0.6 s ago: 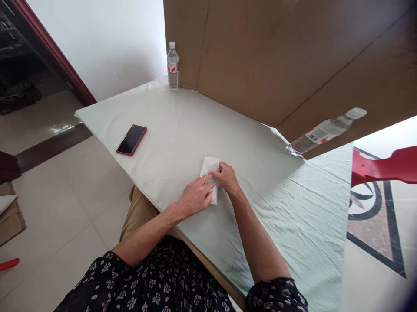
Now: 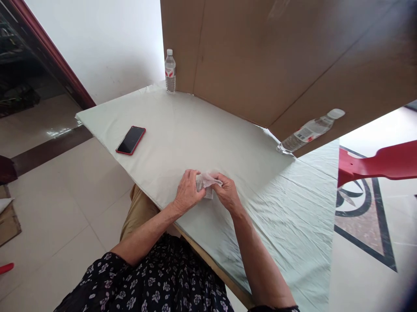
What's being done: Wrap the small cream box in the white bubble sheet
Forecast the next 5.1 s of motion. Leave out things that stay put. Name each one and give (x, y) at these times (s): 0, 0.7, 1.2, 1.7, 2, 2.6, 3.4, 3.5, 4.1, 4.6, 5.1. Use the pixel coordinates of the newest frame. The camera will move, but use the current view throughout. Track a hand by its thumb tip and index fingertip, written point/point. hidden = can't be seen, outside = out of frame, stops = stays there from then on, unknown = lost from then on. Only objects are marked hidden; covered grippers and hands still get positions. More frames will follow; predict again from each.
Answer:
small cream box with red print: (205, 190) (205, 195) (204, 200) (203, 197) (202, 197) (202, 197) (202, 194) (201, 193) (203, 192) (204, 184) (205, 184)
white bubble wrap sheet: (207, 184) (205, 192) (205, 195) (204, 192) (203, 193) (203, 192) (202, 193) (201, 192) (203, 192) (204, 184) (205, 184)
left hand: (202, 187)/(201, 173) (195, 192)/(203, 184) (201, 188)/(200, 189) (202, 196)/(202, 177) (202, 198)/(204, 186) (201, 197)/(204, 183) (203, 188)/(203, 184) (202, 187)/(203, 184) (201, 187)/(203, 182) (195, 179)/(195, 172) (197, 184)/(199, 175)
right hand: (210, 182)/(206, 182) (205, 202)/(202, 188) (209, 191)/(205, 191) (209, 187)/(204, 186) (207, 179)/(205, 182) (205, 177)/(206, 178) (205, 184)/(200, 184) (205, 185)/(200, 185) (201, 199)/(208, 175) (200, 192)/(206, 173) (203, 190)/(211, 172)

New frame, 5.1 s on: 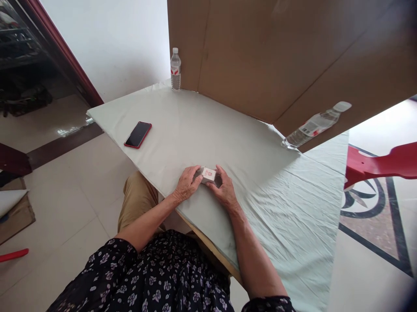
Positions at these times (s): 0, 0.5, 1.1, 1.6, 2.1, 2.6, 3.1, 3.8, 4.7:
white bubble wrap sheet: (208, 176) (207, 175) (208, 176) (206, 175) (210, 172) (217, 171) (214, 175) (217, 170) (218, 169)
left hand: (201, 176)/(202, 167) (199, 175)/(200, 167) (201, 182)/(203, 168) (204, 181)/(204, 172) (211, 180)/(205, 162) (215, 185)/(209, 162) (210, 167)/(213, 166) (211, 175)/(206, 167) (196, 166)/(193, 163)
right hand: (206, 182)/(214, 165) (206, 181)/(213, 164) (212, 174)/(211, 170) (212, 168)/(210, 172) (216, 161)/(214, 164) (229, 141)/(227, 145) (222, 159)/(228, 161) (230, 167)/(225, 171) (240, 168)/(239, 164)

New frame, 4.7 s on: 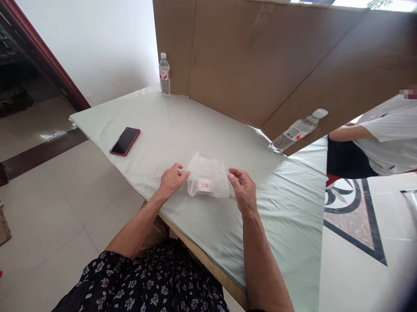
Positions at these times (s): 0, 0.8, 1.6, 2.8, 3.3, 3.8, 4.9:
small cream box with red print: (205, 186) (203, 186) (247, 196) (246, 201) stops
white bubble wrap sheet: (208, 176) (208, 186) (201, 187) stops
left hand: (186, 173)/(183, 170) (194, 184)/(201, 182) (193, 199)/(191, 187) (195, 193)/(195, 178) (194, 196)/(192, 177) stops
right hand: (229, 174)/(228, 170) (203, 223)/(201, 224) (241, 196)/(248, 187) (201, 192)/(206, 180) (212, 189)/(213, 179) (211, 188)/(213, 179) (214, 197)/(215, 189)

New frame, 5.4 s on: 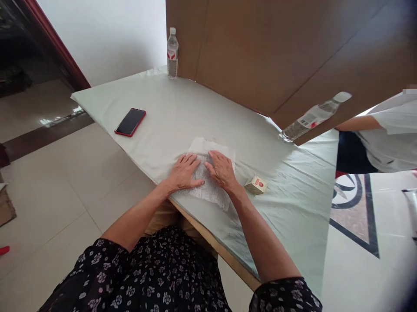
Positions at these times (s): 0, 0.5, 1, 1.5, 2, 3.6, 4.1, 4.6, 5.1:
small cream box with red print: (257, 185) (257, 185) (211, 165) stops
white bubble wrap sheet: (210, 172) (210, 172) (210, 172) (210, 172) (210, 172) (210, 172) (210, 172) (210, 172) (210, 156)
left hand: (202, 182)/(199, 161) (203, 181)/(200, 161) (202, 182)/(201, 161) (202, 182)/(201, 161) (194, 191)/(199, 170) unknown
right hand: (207, 163)/(207, 153) (248, 183)/(258, 172) (208, 171)/(207, 158) (212, 174)/(213, 162) (217, 178)/(220, 162) unknown

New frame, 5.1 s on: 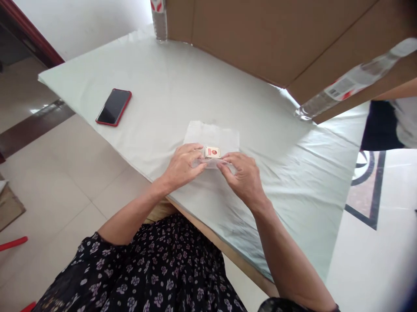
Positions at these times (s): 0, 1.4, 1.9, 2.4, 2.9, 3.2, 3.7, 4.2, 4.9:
small cream box with red print: (212, 154) (211, 167) (208, 168) (202, 165) (206, 167) (209, 169) (214, 172) (214, 175) hidden
white bubble wrap sheet: (211, 145) (217, 152) (217, 150) (213, 150) (216, 150) (220, 149) (226, 162) (222, 157) (214, 151)
left hand: (204, 163)/(203, 164) (209, 159)/(208, 162) (208, 160)/(205, 160) (189, 156)/(186, 147) (191, 158)/(186, 160) (204, 159)/(202, 159) (208, 168)/(211, 171) (210, 173)/(212, 170) (210, 172)/(214, 160)
right hand: (219, 165)/(219, 165) (222, 165)/(223, 166) (211, 172)/(207, 166) (209, 173)/(205, 164) (209, 171)/(203, 164) (210, 173)/(204, 162) (238, 182)/(242, 175) (223, 169)/(239, 152) (214, 170)/(221, 151)

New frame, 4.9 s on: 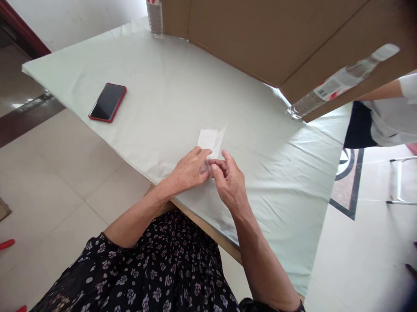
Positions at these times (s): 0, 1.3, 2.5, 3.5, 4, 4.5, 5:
small cream box with red print: hidden hidden (207, 176) (211, 162) (209, 164) (209, 164) (207, 160)
white bubble wrap sheet: (211, 146) (209, 148) (208, 173) (211, 157) (209, 159) stops
left hand: (207, 168)/(211, 156) (207, 166)/(214, 160) (203, 170)/(205, 157) (209, 160)/(206, 140) (208, 160)/(214, 151) (208, 158)/(213, 150) (210, 151)/(209, 150)
right hand: (212, 165)/(218, 147) (219, 155)/(216, 144) (214, 176)/(206, 170) (216, 148)/(212, 153) (216, 149)/(213, 151) (212, 135)/(213, 138) (213, 154)/(210, 156)

